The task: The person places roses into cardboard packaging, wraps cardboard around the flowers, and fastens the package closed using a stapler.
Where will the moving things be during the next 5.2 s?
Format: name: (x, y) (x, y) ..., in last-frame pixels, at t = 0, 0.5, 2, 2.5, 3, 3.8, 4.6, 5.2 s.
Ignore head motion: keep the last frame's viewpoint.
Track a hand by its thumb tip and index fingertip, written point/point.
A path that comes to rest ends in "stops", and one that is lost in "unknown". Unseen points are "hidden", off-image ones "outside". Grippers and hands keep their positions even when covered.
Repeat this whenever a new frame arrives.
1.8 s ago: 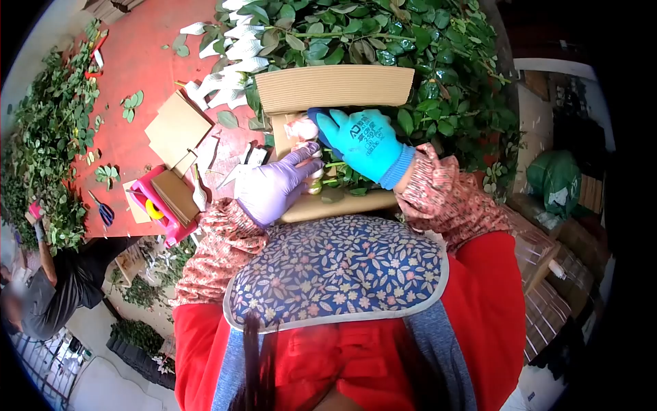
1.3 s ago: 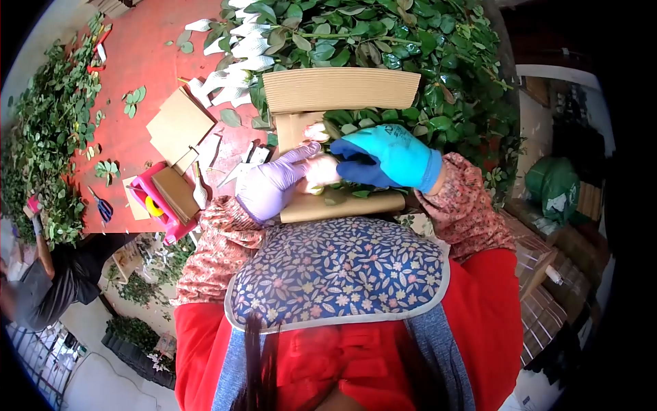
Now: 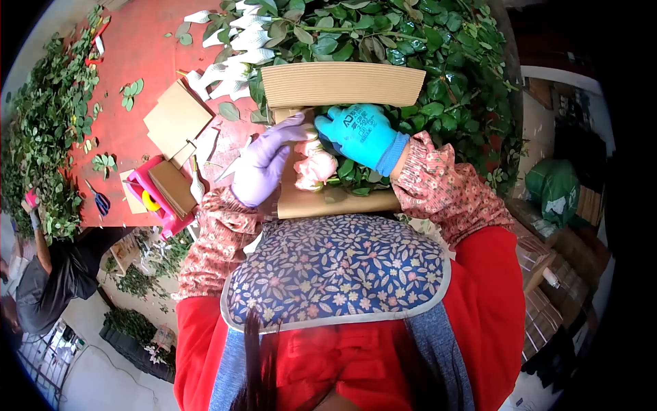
pale pink rose: (308, 133) hidden (311, 115) (306, 116) (295, 122) (292, 124) (295, 110) (299, 110)
left hand: (287, 148)/(307, 137) (305, 157)/(325, 140) (298, 145)/(319, 132) (249, 148)/(273, 137) (253, 156)/(262, 132) (272, 145)/(281, 126) (297, 127)/(299, 112) (299, 126)/(309, 116)
right hand: (334, 134)/(329, 125) (342, 167)/(333, 151) (341, 130)/(335, 111) (326, 130)/(322, 107) (321, 135)/(319, 111) (315, 138)/(315, 109) (317, 122)/(321, 98) (338, 149)/(326, 134)

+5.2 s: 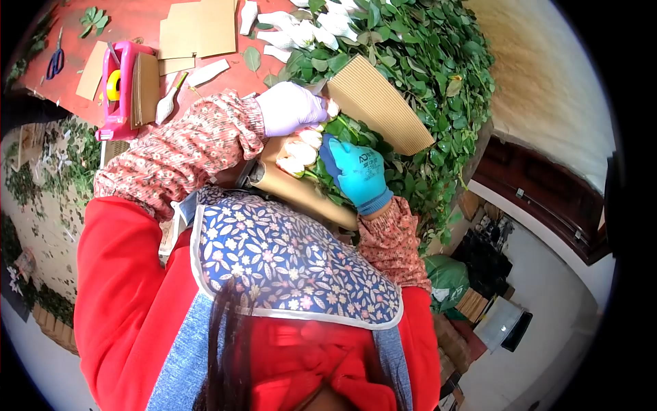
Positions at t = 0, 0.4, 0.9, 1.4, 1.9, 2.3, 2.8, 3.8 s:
large corrugated cardboard wrap: (375, 107) (375, 107) (375, 107) (375, 107) (307, 189) (324, 187) (335, 144) (365, 121)
pale pink rose: (330, 108) (332, 111) (333, 109) (344, 112) (344, 112) (344, 112) hidden hidden
left hand: (312, 120)/(325, 117) (312, 131)/(325, 122) (310, 130)/(327, 118) (302, 169)/(327, 146) (290, 149)/(314, 140) (292, 145)/(313, 138) (304, 156)/(329, 144) (302, 168)/(316, 157)
right hand: (329, 159)/(327, 140) (322, 147)/(330, 148) (306, 158)/(318, 158) (324, 161)/(326, 156) (347, 223)/(351, 199) (364, 216)/(367, 198) (371, 140)/(369, 138) (324, 152)/(337, 124)

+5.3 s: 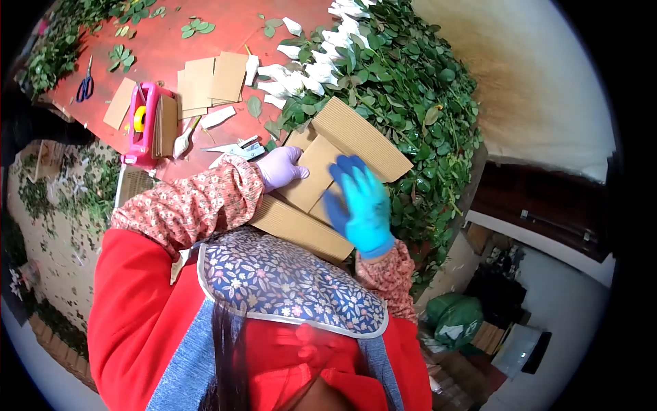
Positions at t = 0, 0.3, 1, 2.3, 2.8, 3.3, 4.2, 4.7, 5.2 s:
large corrugated cardboard wrap: (339, 152) (339, 152) (339, 152) (339, 152) (341, 176) (353, 176) stops
small cardboard divider: (313, 173) (303, 172) (305, 175) (316, 178) (327, 173) stops
rose with white net sleeve: hidden hidden hidden hidden hidden (427, 85) (368, 221) (331, 228) (342, 230)
left hand: (309, 172)/(308, 165) (293, 153)/(280, 143) (287, 180)/(285, 165) (296, 195)/(320, 153) (294, 190)/(316, 149) (285, 209)/(313, 160) (294, 172)/(316, 167) (293, 200)/(322, 165) (289, 208)/(320, 164)
right hand: (327, 193)/(333, 165) (304, 202)/(314, 162) (305, 201)/(316, 159) (311, 200)/(324, 168) (310, 230)/(317, 209) (442, 101)/(444, 91) (413, 226)/(400, 216) (358, 246)/(358, 243) (398, 239)/(396, 233)

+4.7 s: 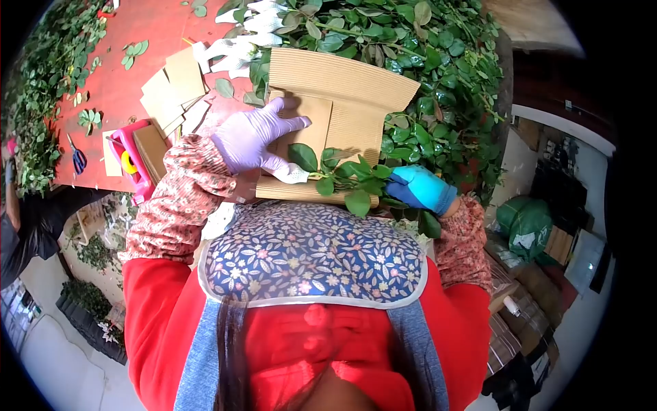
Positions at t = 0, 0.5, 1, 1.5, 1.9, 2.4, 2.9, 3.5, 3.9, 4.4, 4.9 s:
rose with white net sleeve: hidden hidden outside outside outside outside outside (370, 155) (352, 167) stops
rose with white net sleeve: hidden (413, 23) (413, 23) (413, 23) (413, 23) (413, 23) (413, 23) (413, 23) (413, 23) (421, 32) (434, 43)
left hand: (289, 170)/(307, 119) (290, 178)/(305, 119) (290, 178)/(307, 119) (291, 181)/(310, 121) (290, 182)/(307, 121) (288, 173)/(307, 118) (289, 179)/(305, 119) (288, 177)/(293, 94) (290, 175)/(300, 142) stops
right hand: (387, 189)/(387, 184) (422, 177)/(419, 169) outside outside outside outside outside (398, 165)/(395, 155) (377, 182)/(374, 173) (451, 35)/(441, 15) (485, 86)/(489, 66)

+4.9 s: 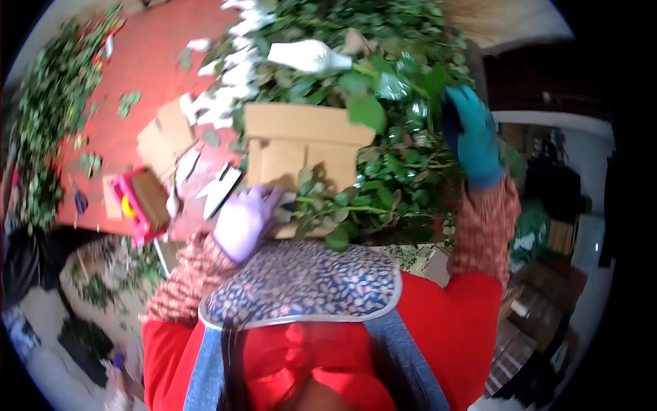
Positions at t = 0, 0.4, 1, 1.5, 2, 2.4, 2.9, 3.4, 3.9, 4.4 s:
rose with white net sleeve: (388, 78) (337, 178) (337, 189) stops
rose with white net sleeve: hidden hidden hidden hidden (331, 24) (337, 41) (312, 61) stops
rose with white net sleeve: hidden hidden hidden hidden hidden hidden hidden (306, 26) (312, 82) (337, 168)
left hand: (272, 219)/(280, 189) (273, 212)/(282, 188) (278, 215)/(281, 194) (281, 218)/(286, 197) (289, 223)/(299, 199) (281, 216)/(288, 194) (276, 222)/(285, 194) (280, 212)/(281, 198) (277, 211)/(282, 193) (276, 220)/(285, 190)
right hand: (444, 108)/(444, 88) (378, 201)/(368, 182) (366, 28)/(357, 10) outside (353, 21)/(346, 19) (368, 59)/(363, 47) (356, 58)/(351, 45) (333, 29)/(330, 26) (381, 103)/(373, 83) (364, 179)/(352, 169)

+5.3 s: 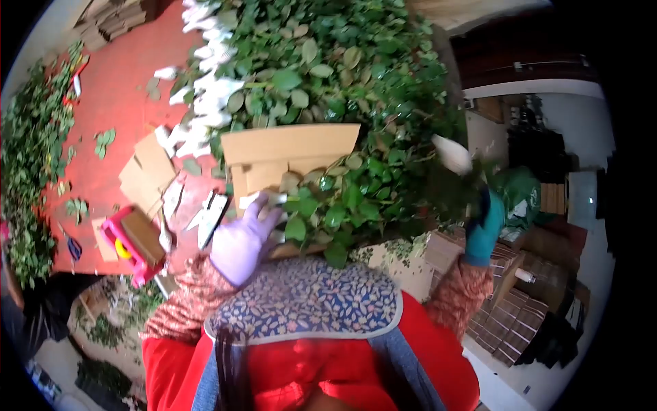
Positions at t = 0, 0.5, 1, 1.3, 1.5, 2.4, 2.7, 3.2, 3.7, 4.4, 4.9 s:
rose with white net sleeve: hidden hidden (266, 23) outside outside (326, 178) (328, 182) (325, 182) (325, 182) (325, 182) hidden
rose with white net sleeve: hidden hidden hidden hidden hidden hidden hidden hidden (274, 38) outside (311, 164)
left hand: (271, 240)/(277, 211) (268, 234)/(279, 216) (270, 234)/(278, 214) (269, 237)/(275, 213) (268, 231)/(278, 215) (264, 238)/(269, 201) (264, 228)/(268, 179) (264, 233)/(274, 202) (264, 220)/(276, 196) (269, 227)/(276, 197) (263, 224)/(270, 194)
right hand: (473, 203)/(477, 190) (405, 82)/(397, 63) (290, 34)/(295, 32) outside (388, 4)/outside (372, 188)/(359, 177) (370, 193)/(361, 180) (382, 140)/(371, 116) (292, 36)/(291, 35) outside (370, 159)/(348, 139)

